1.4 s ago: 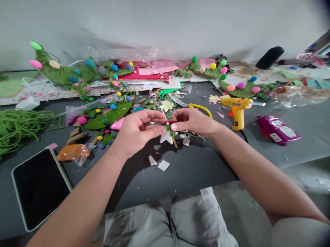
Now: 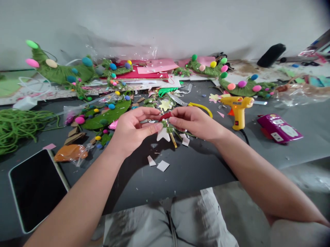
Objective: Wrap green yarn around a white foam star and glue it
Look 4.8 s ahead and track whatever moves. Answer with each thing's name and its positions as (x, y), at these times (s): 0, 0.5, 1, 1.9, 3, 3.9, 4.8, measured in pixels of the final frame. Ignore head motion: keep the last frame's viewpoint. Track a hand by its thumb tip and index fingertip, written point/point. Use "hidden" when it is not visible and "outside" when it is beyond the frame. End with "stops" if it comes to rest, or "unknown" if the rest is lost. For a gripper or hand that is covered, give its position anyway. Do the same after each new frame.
white foam star: (163, 133) (157, 129) (159, 131) (165, 136) (159, 126) (156, 119) (157, 121)
left hand: (165, 129)/(160, 114) (161, 122)/(156, 113) (163, 126)/(161, 115) (166, 132)/(162, 117) (164, 126)/(159, 115) (159, 121)/(160, 112) (158, 123)/(157, 119)
right hand: (167, 120)/(171, 124) (203, 84)/(206, 96) (171, 116)/(167, 113) (168, 133)/(171, 130) (164, 124)/(165, 119) (172, 108)/(180, 122) (161, 125)/(160, 121)

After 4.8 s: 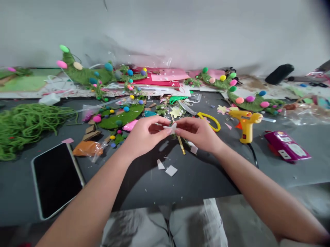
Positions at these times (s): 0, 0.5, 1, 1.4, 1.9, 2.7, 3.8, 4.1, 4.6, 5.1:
white foam star: (172, 128) (170, 137) (165, 143) hidden hidden (165, 143) stops
green yarn strand: hidden hidden hidden hidden hidden (56, 131) (49, 121) (91, 118) (192, 113) (187, 133)
right hand: (175, 133)/(173, 128) (174, 136)/(173, 133) (169, 144)/(166, 136) (136, 140)/(130, 119) (126, 130)/(127, 136) (171, 134)/(165, 112) (226, 79)/(224, 85) (181, 118)/(183, 123) (198, 104)/(197, 110) (228, 85)/(224, 95)

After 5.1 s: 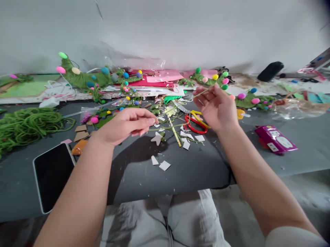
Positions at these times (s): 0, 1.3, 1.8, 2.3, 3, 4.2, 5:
white foam star: (158, 139) (164, 124) (163, 122) (163, 123) (169, 137) (164, 127) (167, 130)
green yarn strand: (173, 126) (171, 130) (172, 130) (173, 131) (175, 140) (170, 133) (172, 136)
left hand: (156, 121)/(159, 123) (167, 129)/(164, 127) (166, 118)/(165, 122) (167, 118)/(165, 120) (171, 132)/(168, 137) (167, 122)/(164, 127) (169, 125)/(168, 132)
right hand: (212, 82)/(209, 91) (168, 122)/(169, 123) (166, 124)/(170, 123) (167, 124)/(168, 122) (174, 137)/(172, 137) (176, 127)/(169, 129) (177, 130)/(172, 133)

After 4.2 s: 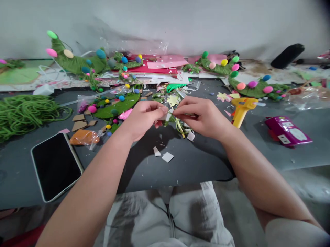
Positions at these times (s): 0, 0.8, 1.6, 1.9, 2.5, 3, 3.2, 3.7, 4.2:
white foam star: (167, 116) (170, 119) (174, 127) (167, 119) (172, 128) (168, 123) (167, 118) (171, 126) (166, 122)
green yarn strand: (174, 121) (177, 125) (178, 130) (174, 124) (178, 129) (174, 127) (173, 124) (177, 127) (173, 126)
left hand: (170, 110)/(166, 116) (172, 114)/(171, 122) (175, 124)/(171, 131) (171, 113)/(169, 120) (178, 124)/(173, 129) (174, 117)/(169, 124) (170, 113)/(167, 121) (177, 122)/(173, 128) (173, 114)/(168, 123)
right hand: (180, 116)/(172, 119) (181, 120)/(176, 123) (179, 123)/(178, 125) (178, 119)/(172, 122) (178, 122)/(175, 125) (175, 122)/(172, 123) (177, 120)/(172, 123) (176, 120)/(173, 123) (174, 121)/(170, 124)

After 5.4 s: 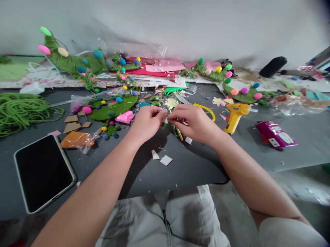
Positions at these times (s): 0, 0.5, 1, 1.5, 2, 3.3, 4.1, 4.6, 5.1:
white foam star: (164, 117) (168, 119) (170, 129) (168, 121) (169, 114) (174, 124) (168, 115) (169, 122) (170, 120)
green yarn strand: (172, 126) (175, 123) (176, 129) (172, 125) (175, 118) (178, 126) (174, 119) (173, 124) (175, 121)
left hand: (169, 111)/(166, 121) (172, 110)/(167, 118) (175, 124)/(169, 132) (170, 118)/(171, 122) (171, 112)/(170, 106) (175, 121)/(176, 117) (170, 113)/(169, 109) (171, 119)/(171, 116) (173, 117)/(172, 113)
right hand: (174, 121)/(168, 124) (175, 118)/(175, 119) (175, 120)/(173, 123) (175, 121)/(172, 124) (180, 116)/(174, 120) (179, 120)/(174, 123) (179, 117)/(173, 122) (176, 121)/(175, 123) (178, 118)/(172, 120)

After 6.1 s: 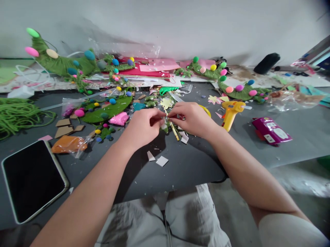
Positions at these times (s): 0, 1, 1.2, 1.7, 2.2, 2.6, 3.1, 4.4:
white foam star: (164, 123) (161, 116) (159, 112) (166, 124) (164, 120) (161, 113) (165, 113) (164, 113)
green yarn strand: (169, 122) (166, 118) (165, 117) (169, 122) (167, 119) (165, 117) (166, 114) (169, 115)
left hand: (166, 120)/(168, 118) (163, 114)/(161, 111) (161, 109)/(159, 106) (170, 123)/(170, 119) (165, 117)/(165, 115) (163, 110)/(160, 107) (168, 111)/(166, 110) (169, 112)/(167, 108)
right hand: (171, 119)/(169, 121) (170, 119)/(170, 121) (172, 117)/(168, 120) (172, 118)/(169, 121) (170, 116)/(168, 117) (175, 113)/(168, 98) (170, 111)/(166, 111) (173, 112)/(165, 113)

